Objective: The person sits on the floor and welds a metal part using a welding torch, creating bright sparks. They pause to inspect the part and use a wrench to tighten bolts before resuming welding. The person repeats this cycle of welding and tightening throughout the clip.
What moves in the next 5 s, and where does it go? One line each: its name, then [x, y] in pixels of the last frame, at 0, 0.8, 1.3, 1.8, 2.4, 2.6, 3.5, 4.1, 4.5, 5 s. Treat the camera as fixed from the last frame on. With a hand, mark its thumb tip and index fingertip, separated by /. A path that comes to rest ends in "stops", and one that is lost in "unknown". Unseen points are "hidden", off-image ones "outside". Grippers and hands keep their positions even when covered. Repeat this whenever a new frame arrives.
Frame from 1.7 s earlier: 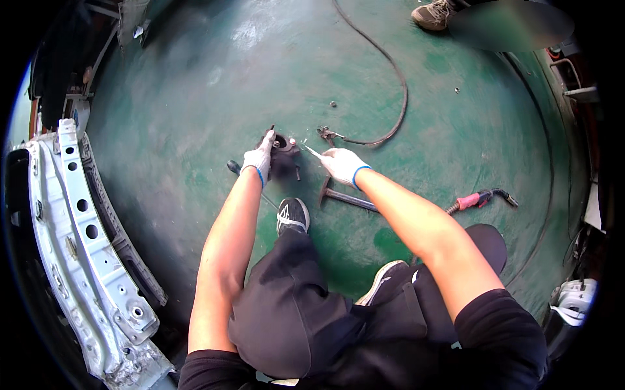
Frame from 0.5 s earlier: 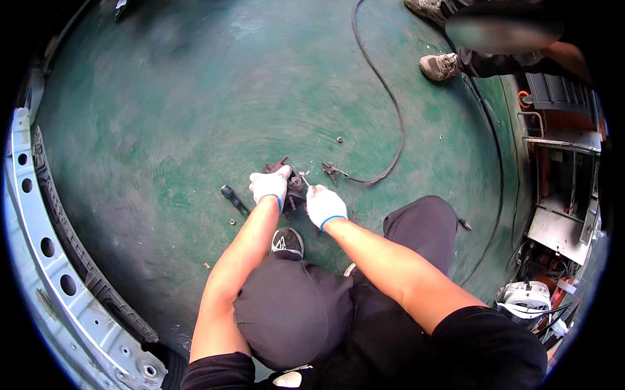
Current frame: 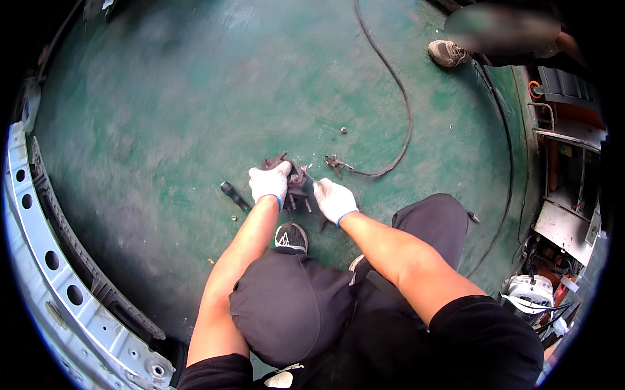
right hand: [314, 185]/[320, 190] [309, 184]/[314, 192] [309, 183]/[313, 191] [309, 189]/[313, 195] [305, 182]/[309, 192] [302, 182]/[307, 193] [303, 182]/[306, 193] [307, 188]/[310, 195] [303, 179]/[304, 193] [308, 189]/[311, 194]

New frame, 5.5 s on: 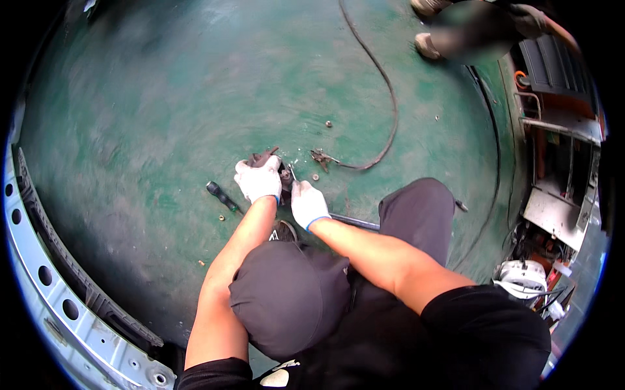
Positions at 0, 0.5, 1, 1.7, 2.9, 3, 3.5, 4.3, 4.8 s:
rusty cast-iron turbo housing: [280, 175] [280, 169] [281, 176] [270, 178] [209, 327] [211, 327] [220, 318] [226, 310] [228, 309]
silver ratchet wrench: [294, 176] [293, 170] [294, 174] [299, 169] [251, 222] [250, 221] [248, 216] [247, 221] [248, 226]
left hand: [276, 161]/[247, 163] [276, 157]/[248, 158] [273, 161]/[247, 164] [266, 160]/[247, 160] [216, 348]/[197, 324] [207, 345]/[196, 320] [198, 334]/[199, 309] [195, 318]/[200, 306] [195, 322]/[205, 304]
right hand: [296, 183]/[300, 191] [294, 177]/[297, 186] [297, 181]/[301, 186] [303, 171]/[300, 186] [261, 223]/[274, 237] [261, 224]/[273, 236] [263, 223]/[272, 231] [262, 230]/[270, 236] [264, 234]/[270, 242]

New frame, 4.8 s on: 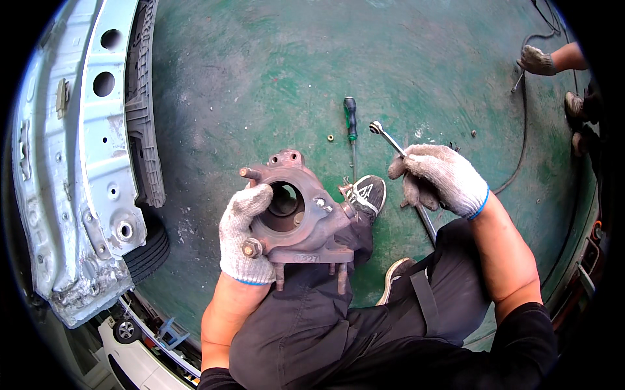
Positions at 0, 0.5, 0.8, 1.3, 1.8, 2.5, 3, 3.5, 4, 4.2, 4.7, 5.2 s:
rusty cast-iron turbo housing: [296, 213] [296, 214] [295, 214] [298, 213] [298, 214] [299, 205] [305, 210] [304, 211] [302, 207] [307, 202] [316, 209] [353, 173]
silver ratchet wrench: [394, 143] [391, 158] [389, 159] [389, 159] [386, 160] [396, 159] [400, 155] [404, 149] [425, 121] [429, 92] [403, 129] [463, 113]
left hand: [246, 195]/[268, 189] [255, 197]/[265, 191] [253, 200]/[260, 195] [267, 214]/[273, 163] [284, 233]/[277, 178] [307, 215]/[260, 155] [280, 202]/[276, 167] [270, 197]/[273, 169] [274, 188]/[279, 160] [275, 187]/[282, 160] [287, 191]/[292, 160] [340, 157]/[334, 134]
right hand: [408, 159]/[397, 176] [407, 170]/[392, 188] [406, 173]/[391, 191] [405, 173]/[391, 191] [405, 174]/[388, 191] [412, 174]/[396, 188] [413, 173]/[398, 184] [415, 170]/[399, 174] [429, 138]/[430, 138] [429, 125]/[430, 124] [416, 151]/[419, 150] [466, 134]/[463, 138]

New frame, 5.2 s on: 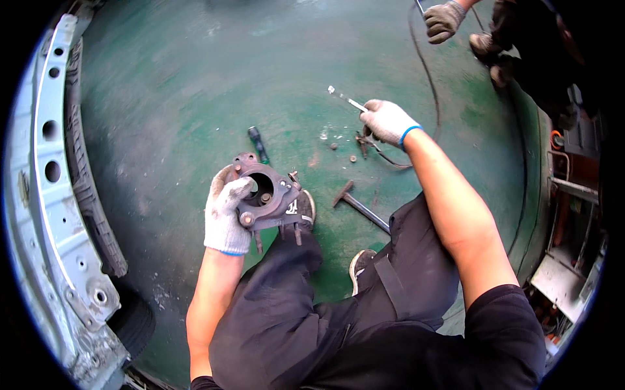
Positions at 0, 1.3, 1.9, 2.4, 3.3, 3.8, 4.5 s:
rusty cast-iron turbo housing: [264, 192] [313, 144] [318, 144] [337, 142] [351, 152] [337, 157] [335, 149]
silver ratchet wrench: [352, 101] [434, 197] stops
welding ground clamp with cable: [365, 142] [356, 151] [359, 153] [360, 161] [363, 181] [355, 186] [373, 189]
left hand: [244, 182]/[239, 165] [303, 133]/[312, 128] [300, 131]/[316, 122] [330, 127]/[338, 119] [361, 144]/[334, 125] [338, 149]/[320, 130] [340, 146]/[320, 121]
right hand: [365, 118]/[366, 123] [359, 162]/[366, 155] [359, 173]/[349, 160] [359, 175]/[363, 171] [359, 190]/[359, 183] [357, 191]/[352, 192] [374, 199]/[380, 194]

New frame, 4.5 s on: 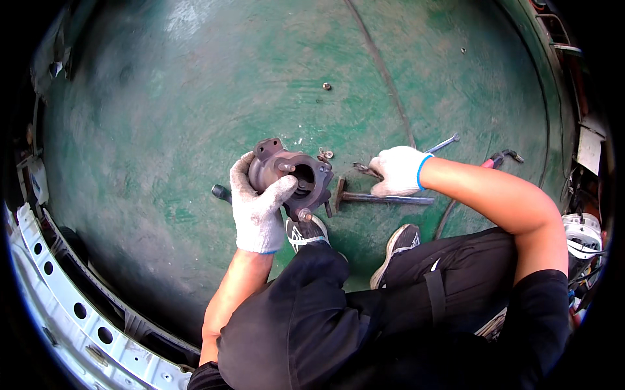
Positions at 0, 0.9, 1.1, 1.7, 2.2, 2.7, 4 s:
rusty cast-iron turbo housing: [291, 179] [311, 192] [309, 190] [308, 195] [318, 185] [367, 183] [364, 195]
left hand: [291, 179]/[259, 152] [317, 196]/[287, 161] [316, 191]/[283, 158] [312, 193]/[284, 160] [294, 166]/[291, 152] [350, 205]/[328, 136] [355, 191]/[334, 161]
right hand: [375, 186]/[380, 172] [344, 214]/[337, 200] [346, 217]/[338, 195] [345, 232]/[338, 207] [350, 208]/[334, 192] [391, 175]/[378, 172] [382, 185]/[392, 193]

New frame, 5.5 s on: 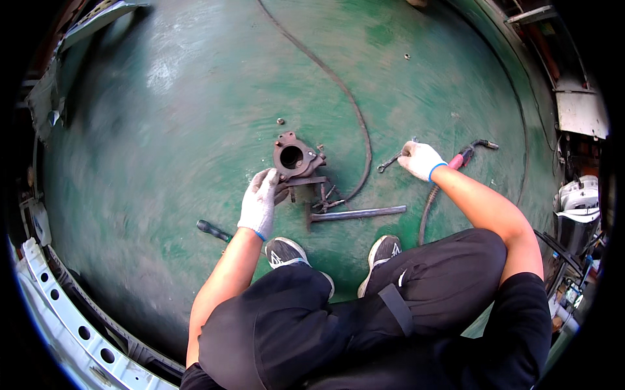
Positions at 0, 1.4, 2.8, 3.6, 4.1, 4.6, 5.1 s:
welding ground clamp with cable: [328, 199] [355, 174] [336, 160] [331, 163] stops
left hand: [272, 171]/[275, 169] [280, 174]/[276, 172] [278, 180]/[274, 176] [280, 177]/[275, 174] [259, 176]/[259, 175] [235, 186]/[232, 188] [222, 202]/[217, 205]
right hand: [401, 159]/[406, 155] [368, 185]/[351, 165] [345, 169]/[344, 157] [335, 176]/[335, 160] [353, 169]/[351, 150] [405, 151]/[405, 140] [426, 160]/[427, 150]

